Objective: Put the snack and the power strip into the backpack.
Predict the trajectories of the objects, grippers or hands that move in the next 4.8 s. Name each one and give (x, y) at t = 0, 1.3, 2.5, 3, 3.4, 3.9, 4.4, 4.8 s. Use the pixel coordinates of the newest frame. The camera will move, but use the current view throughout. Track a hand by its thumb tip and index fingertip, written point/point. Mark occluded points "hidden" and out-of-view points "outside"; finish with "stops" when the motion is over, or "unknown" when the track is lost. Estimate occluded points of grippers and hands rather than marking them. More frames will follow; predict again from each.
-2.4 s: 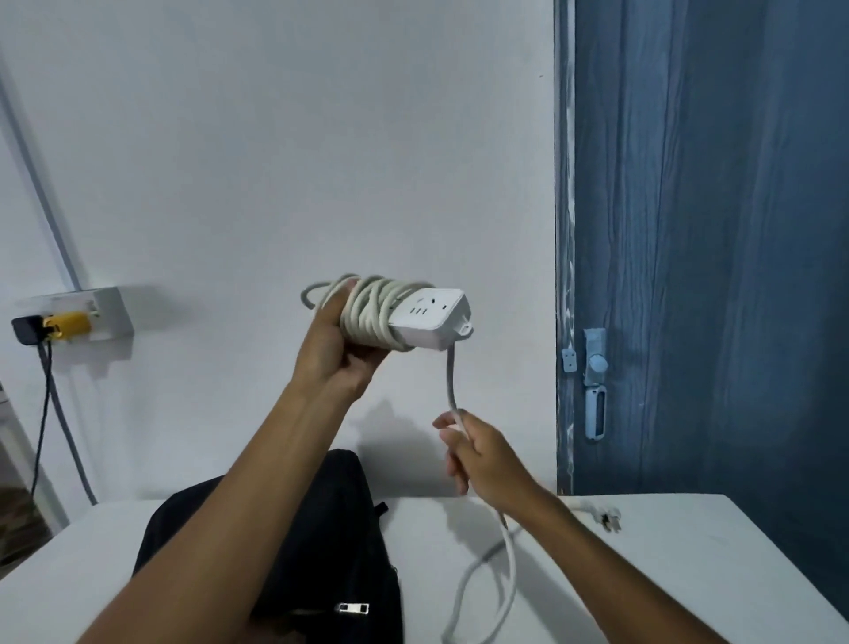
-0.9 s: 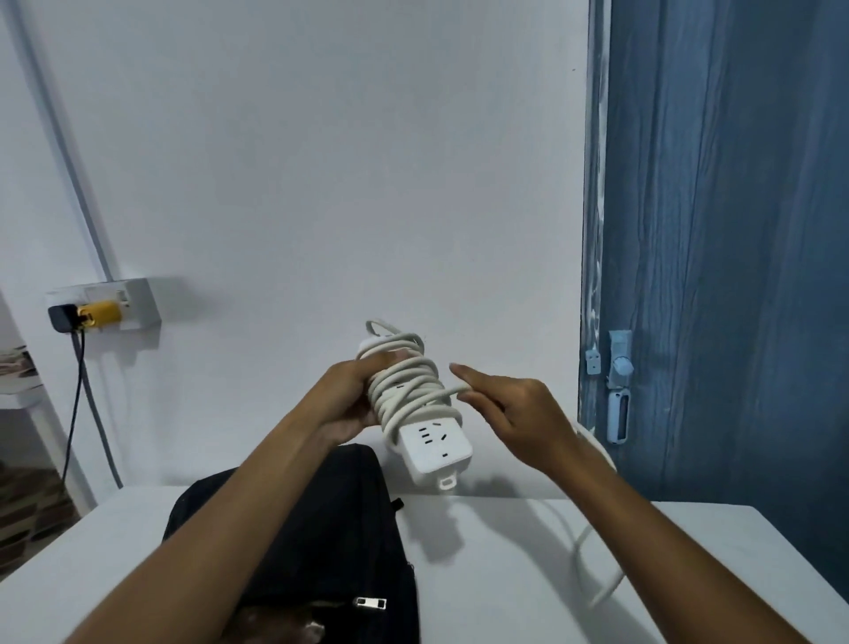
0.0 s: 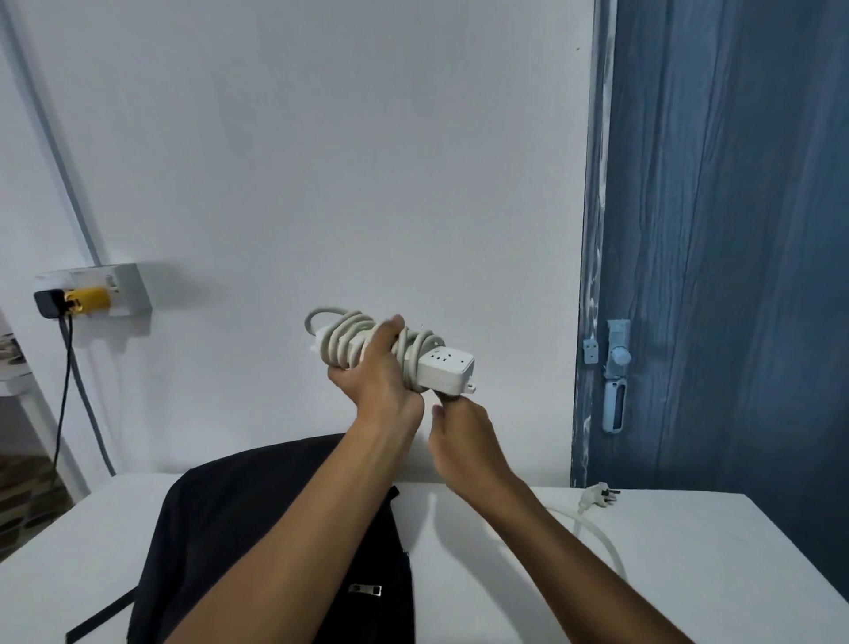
white power strip with cord: (395, 356) (419, 366) (399, 390) (428, 395) (418, 396) (423, 455) (416, 494) (411, 534)
left hand: (405, 322)/(362, 331) (415, 306)/(415, 319) (433, 365)/(419, 333) (409, 343)/(431, 345) (433, 358)/(374, 366) (453, 425)/(435, 391) (445, 450)/(435, 429) (430, 479)/(434, 486)
right hand: (437, 408)/(430, 411) (472, 389)/(464, 342) (443, 401)/(429, 396) (482, 385)/(465, 364) (423, 489)/(406, 485) (437, 464)/(415, 470) (426, 494)/(422, 500) (419, 499)/(407, 484)

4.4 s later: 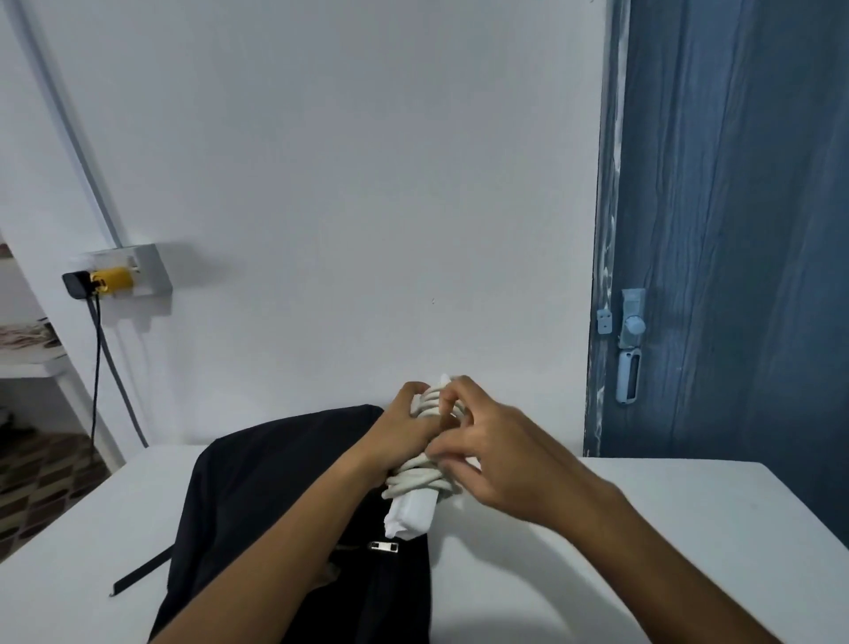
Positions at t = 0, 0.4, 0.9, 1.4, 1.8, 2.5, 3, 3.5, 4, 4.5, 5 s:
white power strip with cord: (426, 458) (422, 496) (402, 522) (442, 537) (457, 535) (311, 571) (268, 623) (209, 585) (232, 576) (206, 566) hidden
black backpack: (295, 538) (295, 538) (295, 538) (295, 538) (295, 538) outside outside (119, 643) (142, 624) (143, 643) outside
left hand: (454, 418)/(444, 398) (440, 446)/(444, 453) (408, 511)/(397, 490) (417, 526)/(419, 495) (348, 642)/(354, 606) (258, 536)/(259, 540) (240, 425)/(243, 438) (229, 409)/(236, 422) (233, 397)/(234, 414) (248, 404)/(245, 425) (246, 409)/(235, 435)
right hand: (435, 456)/(431, 463) (428, 462)/(417, 449) (395, 561)/(407, 521) (417, 588)/(470, 519) (435, 580)/(491, 522) (315, 639)/(360, 525) outside/(276, 606) (249, 594)/(197, 582) (212, 629)/(275, 523) (194, 552)/(244, 532) (211, 552)/(249, 546)

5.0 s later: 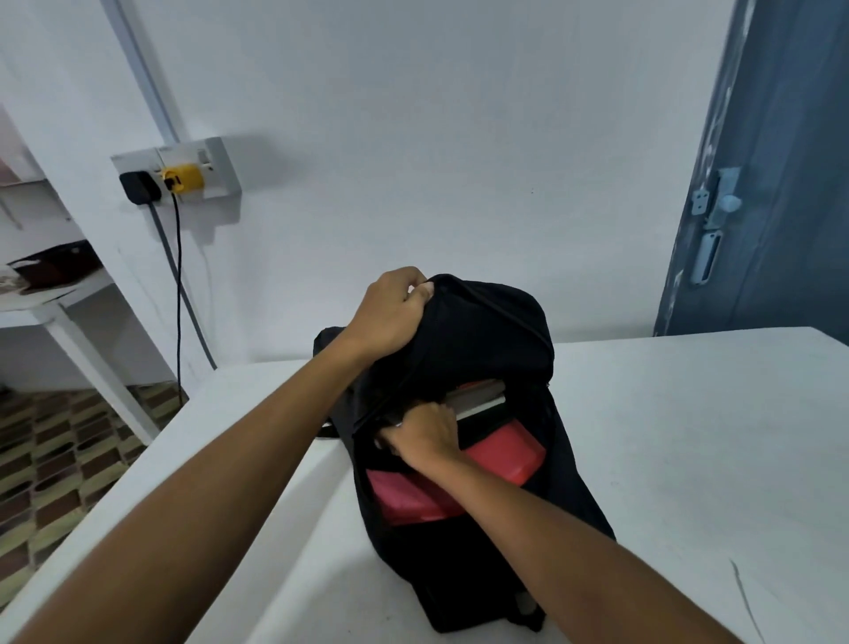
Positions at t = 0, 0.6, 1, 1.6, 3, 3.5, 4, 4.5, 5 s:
black backpack: (458, 445) (442, 451) (448, 453) (470, 443) (478, 440) (479, 445) (467, 449) (472, 448) (475, 446)
left hand: (428, 279)/(424, 303) (467, 450)/(458, 457) (472, 449)/(461, 459) (552, 399)/(544, 385) (489, 418)/(480, 431) (493, 428)/(487, 429) (479, 449)/(470, 453) (521, 415)/(495, 417) (529, 391)/(528, 383)
right hand: (377, 426)/(400, 422) (449, 484)/(429, 484) (565, 424)/(535, 404) (555, 370)/(578, 374) (543, 401)/(544, 389) (490, 410)/(494, 418) (548, 401)/(547, 404) (541, 399)/(542, 403) (543, 368)/(530, 361)

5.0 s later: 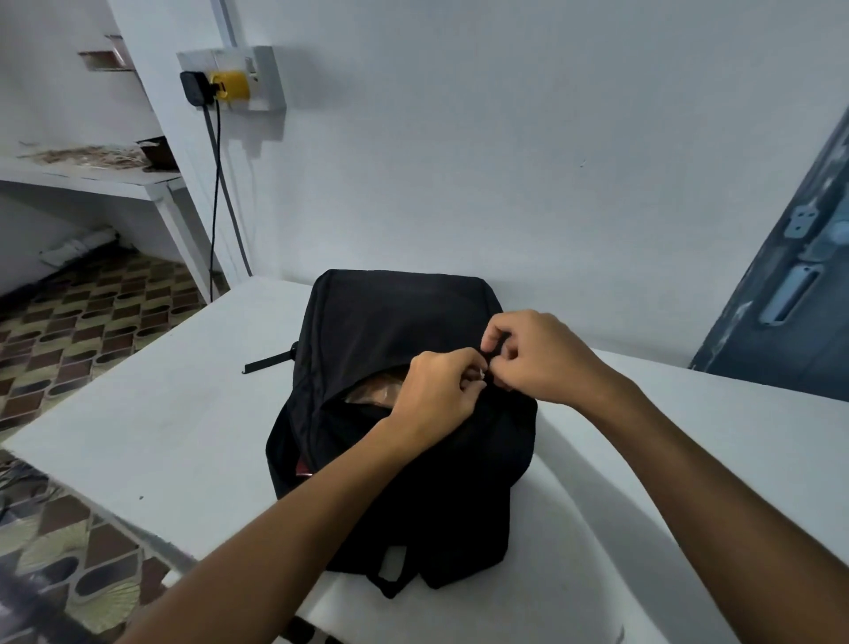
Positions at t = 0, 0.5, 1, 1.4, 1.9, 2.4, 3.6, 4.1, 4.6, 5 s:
black backpack: (405, 416) (409, 414) (411, 414) (389, 415) (388, 417) (395, 404) (375, 416) (361, 422) (365, 424) (370, 421)
left hand: (480, 382)/(481, 373) (439, 389)/(452, 389) (283, 414)/(277, 411) (242, 388)/(241, 388) (499, 377)/(524, 363) (507, 412)/(503, 411) (386, 525)/(347, 573) (365, 546)/(346, 579) (240, 481)/(235, 489) (239, 402)/(244, 408)
right hand: (495, 364)/(483, 352) (490, 398)/(490, 389) (487, 412)/(492, 397) (527, 379)/(520, 381) (512, 416)/(517, 427) (486, 506)/(504, 520) (355, 565)/(363, 583) (380, 558)/(376, 513) (272, 511)/(281, 462) (292, 541)/(278, 522)

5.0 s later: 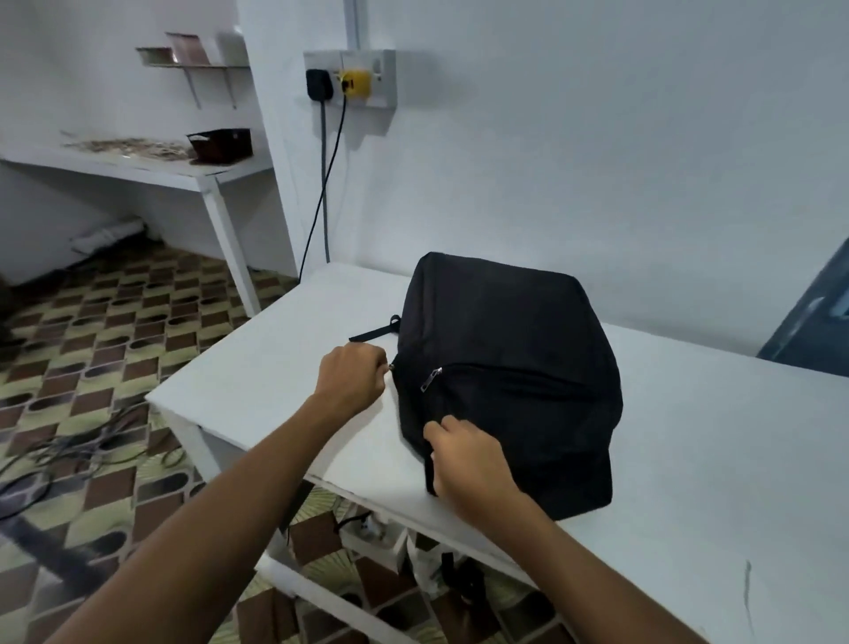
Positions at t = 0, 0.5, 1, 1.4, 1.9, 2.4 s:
black backpack: (508, 378) (515, 374) (523, 314) (547, 310) (552, 282) (558, 247)
left hand: (380, 360)/(380, 367) (468, 437)/(478, 404) (454, 230)/(446, 194) (586, 266)/(524, 172) (479, 234)/(459, 222) (474, 189)/(473, 192)
right hand: (447, 478)/(436, 460) (542, 506)/(528, 426) (534, 246)/(540, 260) (630, 97)/(627, 73) (692, 194)/(783, 131) (648, 200)/(645, 216)

